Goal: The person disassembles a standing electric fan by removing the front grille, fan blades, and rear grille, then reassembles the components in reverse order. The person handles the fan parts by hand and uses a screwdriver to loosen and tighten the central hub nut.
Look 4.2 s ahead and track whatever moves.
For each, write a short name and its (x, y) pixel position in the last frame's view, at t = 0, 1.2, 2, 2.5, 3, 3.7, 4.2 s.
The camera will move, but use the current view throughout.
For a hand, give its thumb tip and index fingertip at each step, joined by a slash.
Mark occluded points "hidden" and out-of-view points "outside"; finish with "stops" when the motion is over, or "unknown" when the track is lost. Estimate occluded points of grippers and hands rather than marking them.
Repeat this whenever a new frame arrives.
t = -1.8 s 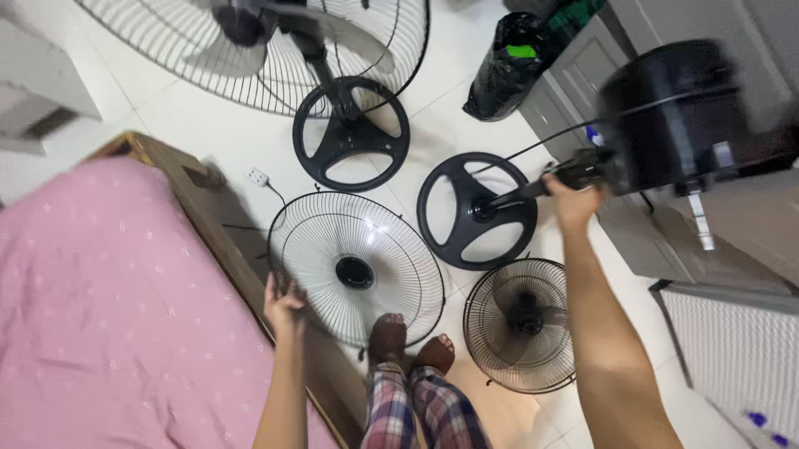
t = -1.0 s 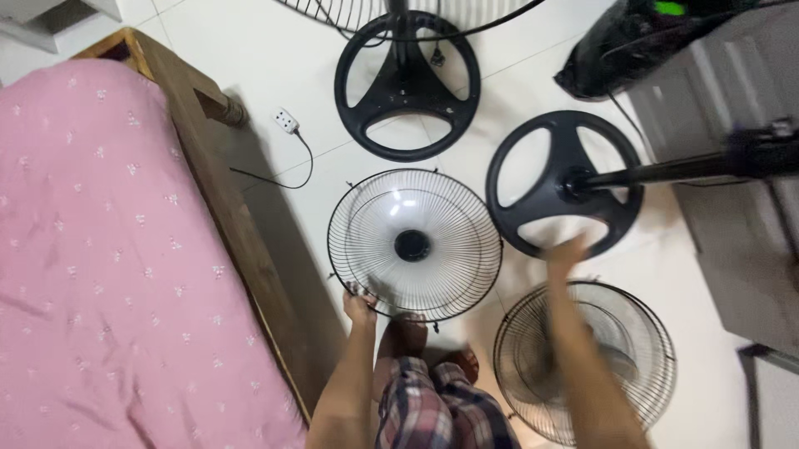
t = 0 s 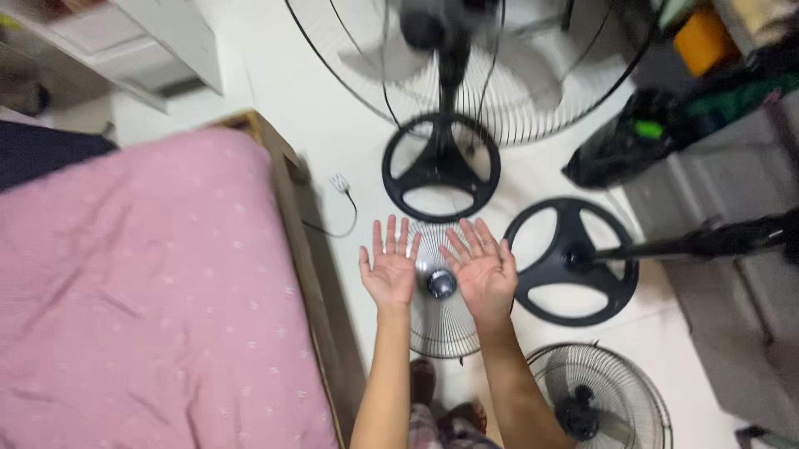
translucent grey three-blade propeller: (427, 44) (443, 10) (441, 11) (443, 22) (446, 15) (429, 21) (445, 13)
black blade cap nut: (422, 30) (435, 34) (434, 42) (440, 58) (444, 51) (424, 72) (439, 47)
black standing fan with rear wire grille: (452, 37) outside outside outside outside outside outside
left hand: (361, 250)/(377, 223) outside outside outside outside outside outside
right hand: (505, 244)/(477, 223) (414, 38)/(427, 69) (414, 44)/(428, 75) (429, 70)/(435, 82) (423, 66)/(423, 77) (412, 73)/(419, 84) (416, 46)/(432, 77)

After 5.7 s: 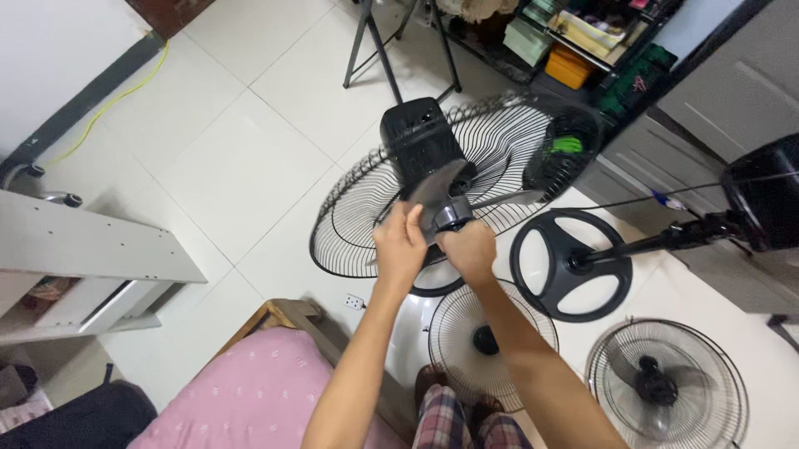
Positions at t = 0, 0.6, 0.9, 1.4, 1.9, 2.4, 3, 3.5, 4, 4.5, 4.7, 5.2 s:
black blade cap nut: (456, 224) (456, 242) (451, 233) (451, 233) (451, 240) (454, 238) (456, 238) (457, 238) (450, 240) stops
black standing fan with rear wire grille: (434, 172) (449, 181) (448, 171) (442, 180) stops
left hand: (414, 211)/(410, 208) (387, 226)/(392, 232) (388, 217)/(391, 220) (428, 253)/(461, 249) (438, 248)/(467, 246) (442, 247)/(474, 245) (441, 239)/(472, 229) (430, 242)/(450, 237) (422, 243)/(425, 243) (416, 229)/(446, 239) (418, 228)/(456, 235) (415, 227)/(460, 234)
right hand: (444, 239)/(457, 241) (459, 253)/(444, 247) (469, 280)/(472, 245) (495, 276)/(493, 259) (471, 285)/(461, 272) (487, 280)/(475, 254) (479, 288)/(455, 262) (492, 274)/(494, 245) (460, 262)/(463, 235) (458, 239)/(461, 246) (463, 263)/(465, 243) (481, 274)/(469, 243)

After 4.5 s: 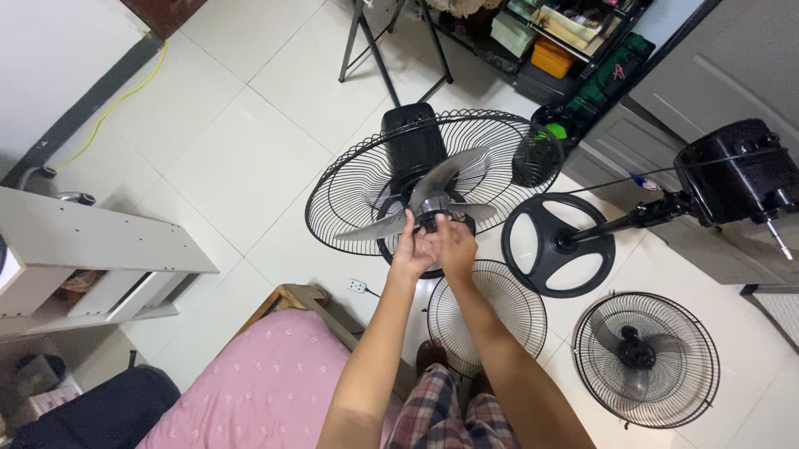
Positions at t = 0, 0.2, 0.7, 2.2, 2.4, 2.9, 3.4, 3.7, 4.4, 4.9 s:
black blade cap nut: (431, 222) (433, 223) (433, 220) (436, 223) (435, 224) (432, 221) (436, 221) (436, 218) (435, 224) (437, 239)
left hand: (405, 212)/(431, 220) (406, 211)/(439, 216) (404, 210)/(443, 215) (418, 217)/(442, 222) (419, 220)/(431, 218) (414, 217)/(441, 210) (419, 221)/(429, 215) (408, 219)/(433, 215) (409, 215)/(445, 205) (414, 226)/(450, 223)
right hand: (440, 218)/(444, 224) (444, 238)/(445, 221) (459, 247)/(448, 221) (429, 241)/(434, 215) (428, 237)/(442, 213) (430, 249)/(429, 228) (429, 243)/(430, 214) (425, 225)/(449, 211) (445, 235)/(451, 215) (443, 251)/(447, 228)

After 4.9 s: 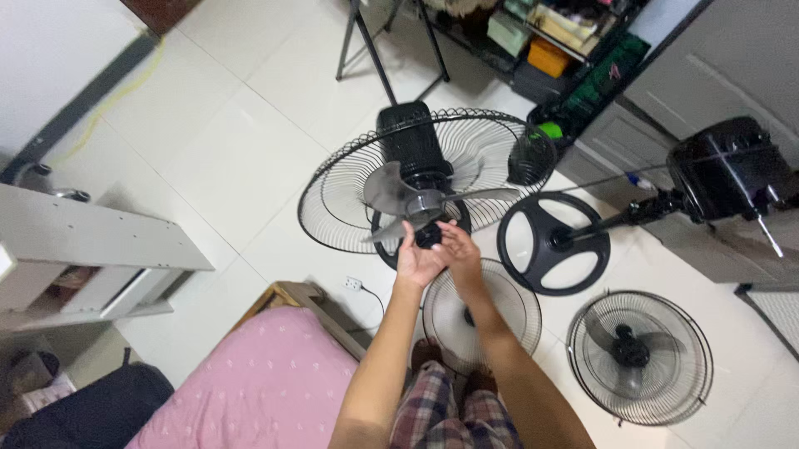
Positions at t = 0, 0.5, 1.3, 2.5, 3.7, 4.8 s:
translucent grey three-blade propeller: (424, 206) (424, 206) (424, 206) (404, 196) (496, 301) hidden
black blade cap nut: (428, 234) (488, 292) hidden (463, 288) stops
left hand: (406, 222)/(442, 219) (440, 279)/(457, 276) (427, 291)/(445, 279) (391, 178)/(387, 179) (437, 289)/(445, 284) (428, 272)/(440, 260)
right hand: (434, 247)/(438, 223) (491, 295)/(489, 281) (504, 286)/(483, 280) (388, 223)/(419, 186) (501, 306)/(510, 294) (504, 260)/(477, 257)

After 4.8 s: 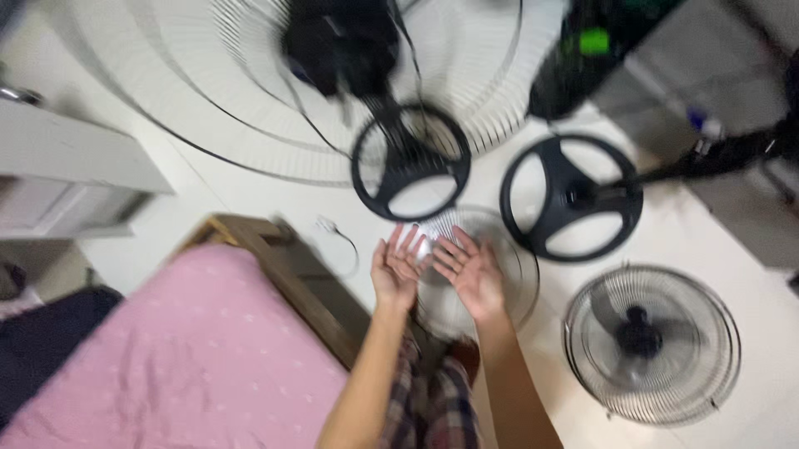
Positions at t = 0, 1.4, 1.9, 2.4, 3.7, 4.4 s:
black standing fan with rear wire grille: (343, 50) (375, 70) (374, 67) (382, 60) (383, 35) (391, 7)
black grille locking ring nut: (340, 72) (323, 65) (331, 67) (324, 71) (352, 93) (332, 91)
left hand: (380, 241)/(401, 224) (119, 40)/(119, 7) (128, 46)/(126, 2) (129, 40)/outside (260, 168)/(259, 152) (250, 133)/(258, 120)
right hand: (488, 234)/(451, 226) (325, 94)/(362, 76) (329, 91)/(365, 77) (326, 129)/(366, 72) (350, 105)/(389, 68) (329, 98)/(371, 69)

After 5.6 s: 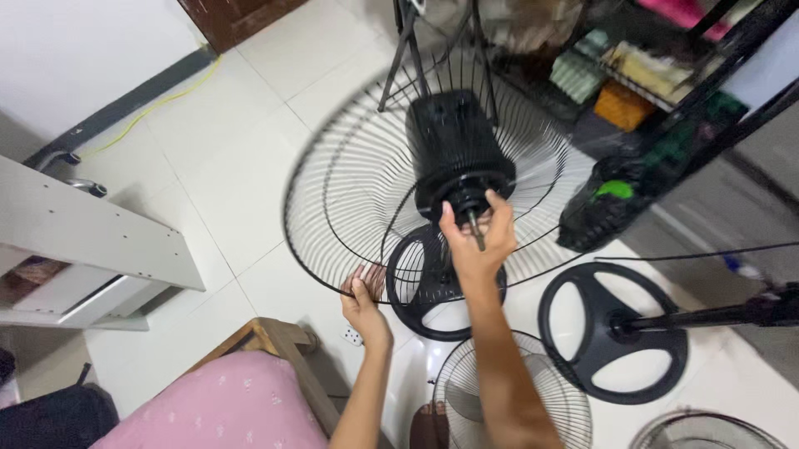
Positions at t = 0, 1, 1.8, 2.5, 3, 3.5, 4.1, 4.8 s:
black standing fan with rear wire grille: (462, 172) (452, 167) (457, 159) (465, 155) (459, 156) (465, 154) (461, 156) (441, 149)
black grille locking ring nut: (468, 203) (453, 197) (463, 196) (468, 191) (462, 196) (466, 199) (456, 191) (419, 160)
left hand: (354, 278)/(358, 264) (338, 254)/(329, 241) (349, 254)/(337, 241) (351, 246)/(340, 236) (350, 242)/(341, 232) (349, 242)/(341, 232) (344, 237)/(338, 227) (325, 235)/(320, 225)
right hand: (445, 206)/(488, 192) (440, 215)/(480, 190) (460, 215)/(488, 196) (451, 232)/(460, 215) (446, 237)/(459, 221) (449, 209)/(489, 193) (443, 204)/(456, 175) (437, 193)/(398, 177)

